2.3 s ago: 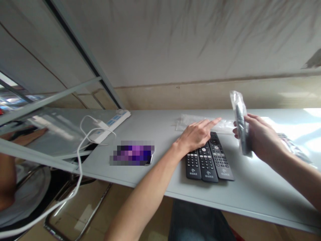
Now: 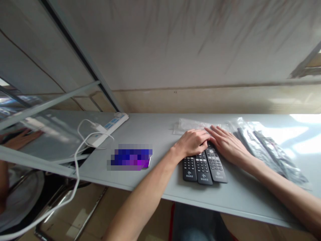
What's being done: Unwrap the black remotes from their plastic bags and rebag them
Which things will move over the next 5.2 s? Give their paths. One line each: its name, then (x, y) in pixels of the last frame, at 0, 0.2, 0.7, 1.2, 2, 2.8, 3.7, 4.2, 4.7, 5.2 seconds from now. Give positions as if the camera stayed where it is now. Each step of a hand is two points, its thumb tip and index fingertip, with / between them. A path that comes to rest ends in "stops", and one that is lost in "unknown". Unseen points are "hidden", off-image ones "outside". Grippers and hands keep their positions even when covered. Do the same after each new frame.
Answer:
clear plastic bag: (203, 126) (203, 126) (204, 119) (190, 120) (206, 127) (206, 130) (187, 116) (196, 115) (197, 120) (192, 129)
left hand: (206, 142)/(210, 142) (206, 142)/(208, 142) (206, 134)/(205, 137) (214, 139)/(215, 118) (188, 125)/(203, 108) (201, 129)/(205, 127) (195, 114)/(195, 105) (190, 113)/(194, 117) (186, 115)/(183, 120) (177, 116)/(180, 112)
right hand: (210, 138)/(205, 128) (211, 139)/(207, 130) (222, 130)/(220, 114) (216, 141)/(207, 126) (215, 140)/(235, 115) (226, 132)/(224, 131) (213, 138)/(215, 120) (217, 134)/(219, 123) (216, 135)/(220, 130) (209, 144)/(207, 133)

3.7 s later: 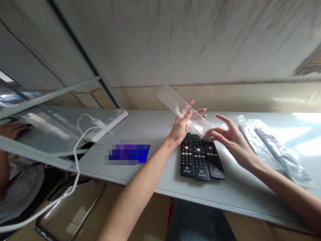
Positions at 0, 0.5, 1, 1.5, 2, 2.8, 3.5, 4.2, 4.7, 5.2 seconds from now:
clear plastic bag: (187, 112) (195, 111) (196, 116) (192, 126) (179, 113) (187, 127) (183, 125) (182, 127) (178, 128) (176, 128)
left hand: (194, 109)/(195, 100) (189, 108)/(194, 112) (185, 110)/(182, 116) (176, 112)/(179, 108) (177, 111)/(183, 107) (202, 129)/(208, 122) (201, 128)/(207, 127) (206, 133)/(205, 133) (198, 129)/(199, 129) (198, 129)/(199, 130)
right hand: (212, 133)/(214, 116) (216, 129)/(219, 120) (215, 131)/(219, 126) (207, 140)/(206, 129) (210, 135)/(210, 122) (214, 134)/(209, 131) (210, 137)/(203, 131) (212, 141)/(198, 139) (221, 131)/(217, 119) (217, 132)/(211, 128)

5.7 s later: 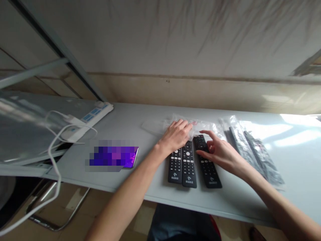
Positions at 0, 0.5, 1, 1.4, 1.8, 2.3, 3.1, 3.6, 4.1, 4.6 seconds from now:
black remote control: (207, 162) (215, 139) (209, 144) (205, 146) (205, 133) (200, 130) (184, 130) (182, 130) (210, 129) (233, 143)
clear plastic bag: (166, 129) (165, 125) (167, 125) (167, 129) (159, 131) (182, 125) (192, 129) (198, 126) (219, 127) (231, 138)
left hand: (188, 131)/(191, 129) (188, 131)/(193, 125) (190, 136)/(194, 134) (193, 140)/(197, 139) (183, 132)/(186, 130) (188, 130)/(197, 119) (187, 130)/(189, 127) (189, 130)/(195, 118) (198, 135)/(203, 119) (205, 149)/(204, 132)
right hand: (197, 149)/(199, 133) (212, 132)/(207, 130) (205, 137)/(201, 141) (204, 137)/(203, 122) (216, 125)/(213, 129) (214, 127)/(223, 129) (209, 133)/(206, 127) (219, 131)/(212, 134) (212, 129)/(207, 128) (220, 135)/(230, 118)

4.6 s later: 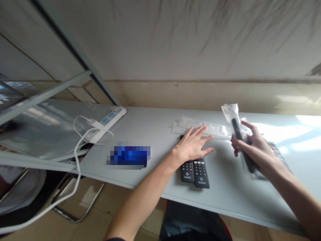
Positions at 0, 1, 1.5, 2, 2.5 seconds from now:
black remote control: (244, 146) (248, 149) (258, 152) stops
clear plastic bag: (242, 141) (247, 146) (258, 151) stops
clear plastic bag: (203, 127) (203, 127) (203, 127) (207, 126) (211, 128)
left hand: (215, 151)/(214, 135) (209, 148)/(213, 136) (207, 148)/(210, 136) (206, 148)/(210, 134) (203, 138)/(213, 137)
right hand: (231, 138)/(240, 121) (245, 151)/(232, 130) (214, 138)/(207, 125) (215, 137)/(207, 131) (222, 131)/(218, 132)

